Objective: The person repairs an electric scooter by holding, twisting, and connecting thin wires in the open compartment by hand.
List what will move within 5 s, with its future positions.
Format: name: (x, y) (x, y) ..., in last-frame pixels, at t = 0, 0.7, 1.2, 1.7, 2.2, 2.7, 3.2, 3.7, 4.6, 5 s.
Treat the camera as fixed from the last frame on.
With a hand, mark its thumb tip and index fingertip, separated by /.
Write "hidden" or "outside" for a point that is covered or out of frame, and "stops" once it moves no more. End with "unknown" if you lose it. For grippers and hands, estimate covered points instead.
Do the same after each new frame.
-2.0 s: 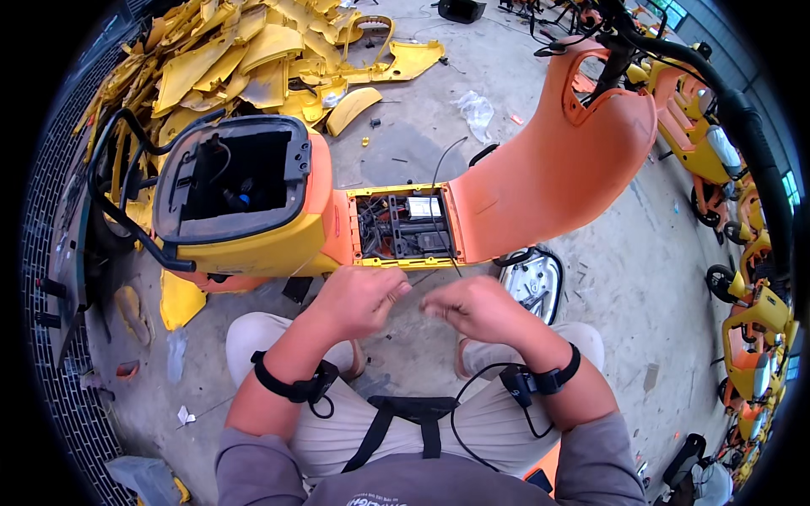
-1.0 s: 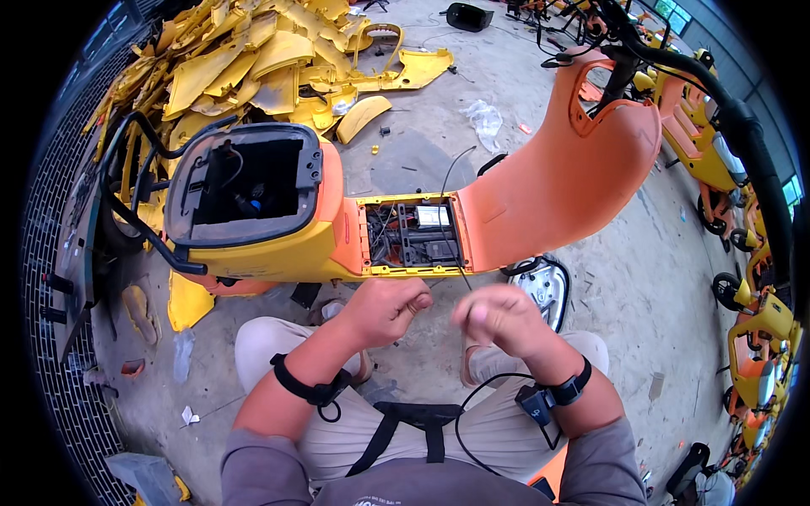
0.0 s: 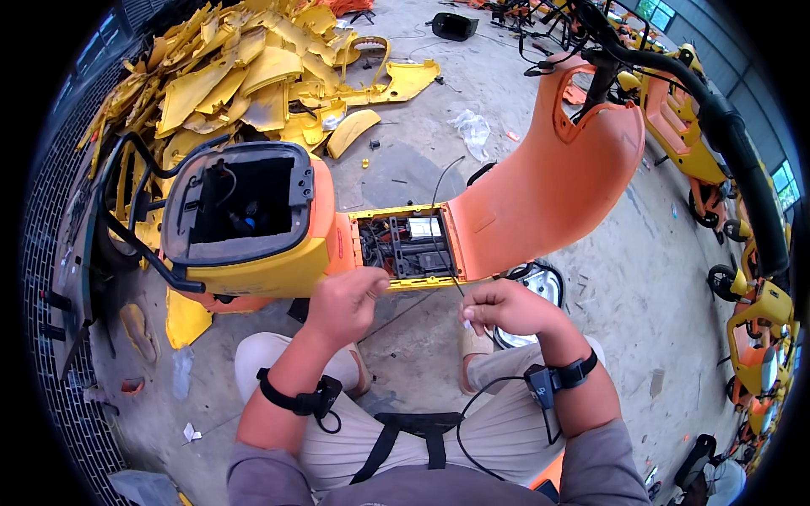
thin metal wire: (402, 285) (445, 294) (406, 278) (443, 292) (403, 297) (413, 295) (426, 300) (427, 295) (426, 280) (431, 303)
left hand: (379, 283)/(383, 280) (407, 325)/(423, 317) (375, 264)/(376, 265) (407, 324)/(422, 320) (384, 297)/(390, 294) (396, 297)/(401, 294) (400, 307)/(407, 306) (403, 310)/(412, 305) (420, 311)/(416, 308) (420, 308)/(419, 303)
right hand: (469, 309)/(469, 316) (493, 259)/(485, 244) (485, 304)/(474, 322) (480, 260)/(478, 249) (434, 371)/(425, 374) (455, 343)/(450, 348) (457, 319)/(457, 319) (455, 315)/(450, 296) (437, 334)/(423, 279) (442, 328)/(439, 332)

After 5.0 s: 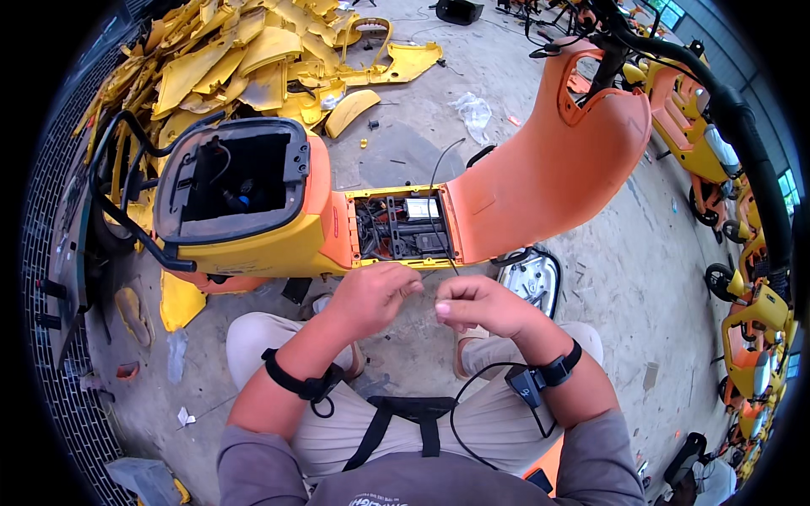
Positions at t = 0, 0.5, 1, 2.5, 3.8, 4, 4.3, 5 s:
thin metal wire: (428, 283) (424, 280) (426, 275) (426, 276) (429, 268) (430, 266) (427, 274) (432, 255)
left hand: (416, 289)/(415, 283) (413, 289)/(411, 286) (405, 284)/(413, 280) (408, 285)/(408, 266) (399, 275)/(400, 263) (403, 275)/(403, 265) (407, 264)/(411, 258) (402, 258)/(413, 251)
right hand: (438, 310)/(436, 314) (432, 304)/(429, 276) (440, 297)/(424, 302) (443, 279)/(463, 299) (461, 262)/(464, 277) (460, 263)/(462, 275) (450, 270)/(446, 285) (464, 237)/(451, 258)

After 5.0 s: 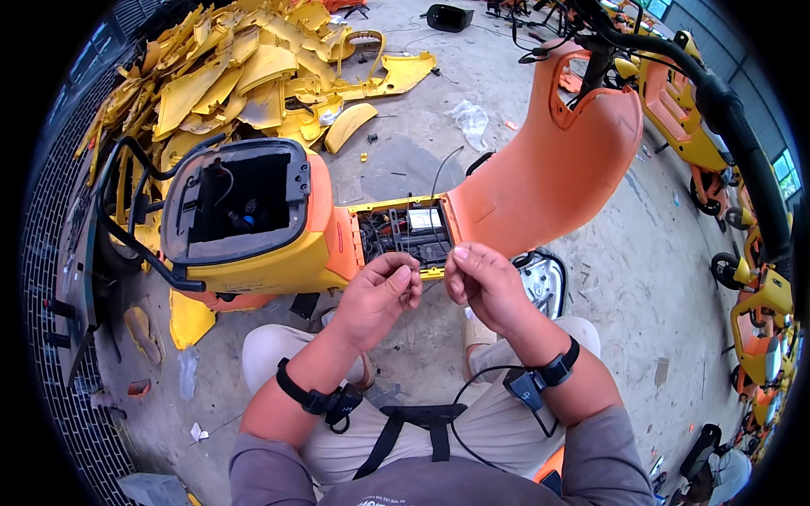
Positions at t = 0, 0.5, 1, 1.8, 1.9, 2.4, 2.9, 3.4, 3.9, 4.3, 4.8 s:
thin metal wire: (433, 267) (428, 268) (402, 276) (409, 285) (429, 217) (418, 253) (422, 254) (410, 276) (418, 270) (412, 272) (407, 273)
left hand: (404, 271)/(414, 264) (415, 273)/(422, 269) (387, 263)/(392, 258) (399, 275)/(401, 271) (402, 277)/(405, 274) (411, 287)/(415, 287) (398, 267)/(402, 268) (395, 263)/(398, 264) (403, 269)/(407, 268) (409, 279)/(410, 282) (398, 265)/(401, 268)
right hand: (462, 248)/(451, 268) (442, 268)/(445, 264) (444, 318)/(437, 308) (415, 308)/(422, 307) (413, 304)/(421, 307) (421, 276)/(424, 277) (447, 249)/(451, 247) (435, 317)/(439, 324) (429, 301)/(430, 239) (422, 325)/(428, 321) (429, 335)/(405, 267)

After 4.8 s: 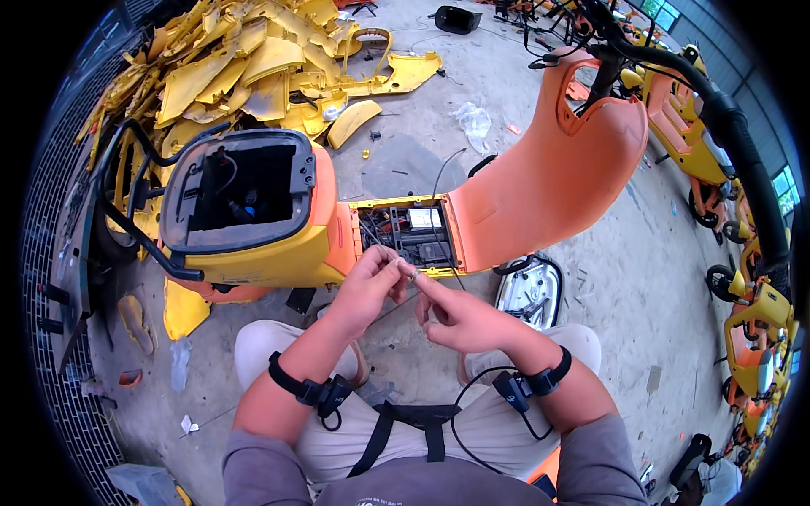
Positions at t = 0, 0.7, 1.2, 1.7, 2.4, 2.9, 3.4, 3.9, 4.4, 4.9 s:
thin metal wire: (410, 269) (414, 252) (414, 260) (421, 252) (443, 256) (451, 246) (442, 258) (441, 263) (453, 272) (447, 256)
left hand: (402, 261)/(404, 264) (389, 248)/(406, 260) (415, 266)/(413, 287) (407, 263)/(420, 264) (420, 276)/(430, 274) (409, 274)/(420, 279) (415, 278)/(420, 288) (412, 277)/(411, 272) (418, 297)/(419, 304) (404, 274)/(406, 274)
right hand: (430, 333)/(409, 263) (444, 279)/(430, 239) (433, 276)/(409, 242) (435, 281)/(406, 238) (471, 270)/(445, 247) (465, 254)/(454, 272) (453, 269)/(449, 266) (430, 286)/(431, 282) (433, 287)/(435, 278) (428, 277)/(433, 270)

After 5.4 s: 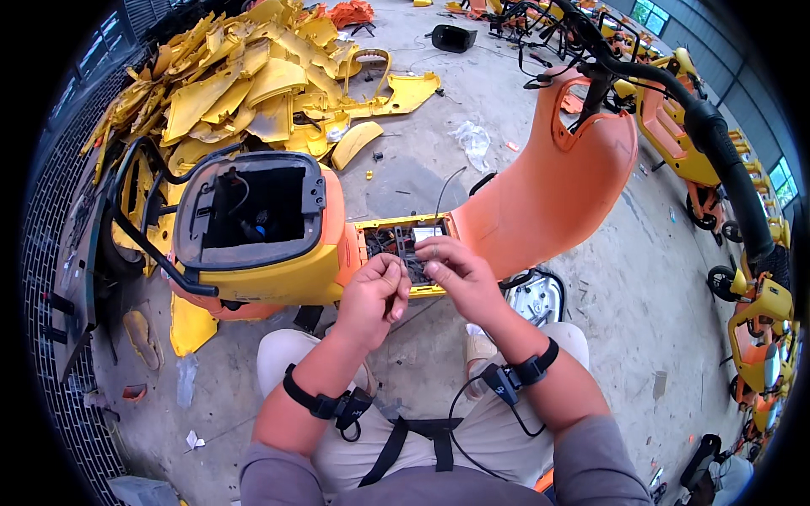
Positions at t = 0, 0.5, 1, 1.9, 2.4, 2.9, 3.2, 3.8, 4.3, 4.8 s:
thin metal wire: (413, 259) (339, 245) (271, 206) (407, 282) (418, 248) (430, 295) (438, 276) (440, 271) (408, 263) (427, 237)
left hand: (393, 262)/(401, 269) (326, 245)/(333, 249) (278, 238)/(287, 240) (395, 264)/(393, 265) (398, 265)/(403, 264) (420, 295)/(436, 291) (426, 301)/(439, 288) (409, 292)/(416, 278) (350, 276)/(346, 259) (253, 231)/(250, 225)
right hand: (433, 267)/(424, 257) (518, 213)/(503, 230) (626, 233)/(616, 235) (427, 296)/(425, 286) (438, 272)/(428, 275) (420, 297)/(410, 300) (438, 291)/(421, 259) (462, 254)/(439, 260) (454, 253)/(442, 259) (530, 233)/(520, 231)

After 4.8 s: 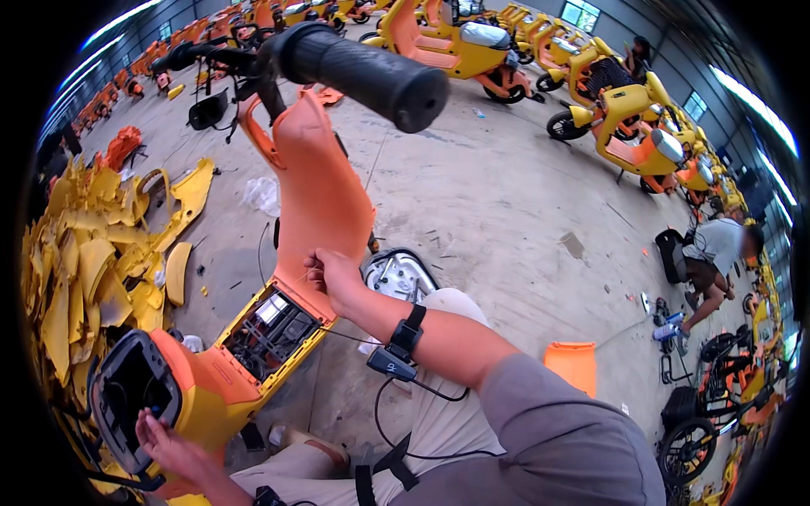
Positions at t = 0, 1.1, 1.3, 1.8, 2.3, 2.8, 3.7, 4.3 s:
thin metal wire: (240, 329) (260, 302) (254, 339) (257, 353) (270, 346) (269, 352) (220, 363) (268, 359)
left hand: (145, 419)/(141, 416) (208, 363)/(201, 351) (235, 354)/(224, 340) (253, 370)/(243, 353) (267, 363)/(263, 349) (276, 367)/(278, 364) (219, 371)/(214, 375) (250, 374)/(245, 371)
right hand: (319, 252)/(310, 258) (322, 220)/(313, 233) (263, 312)/(264, 319) (265, 329)/(256, 334) (272, 329)/(268, 335) (266, 331)/(262, 337) (362, 212)/(311, 242) (330, 266)/(326, 270)

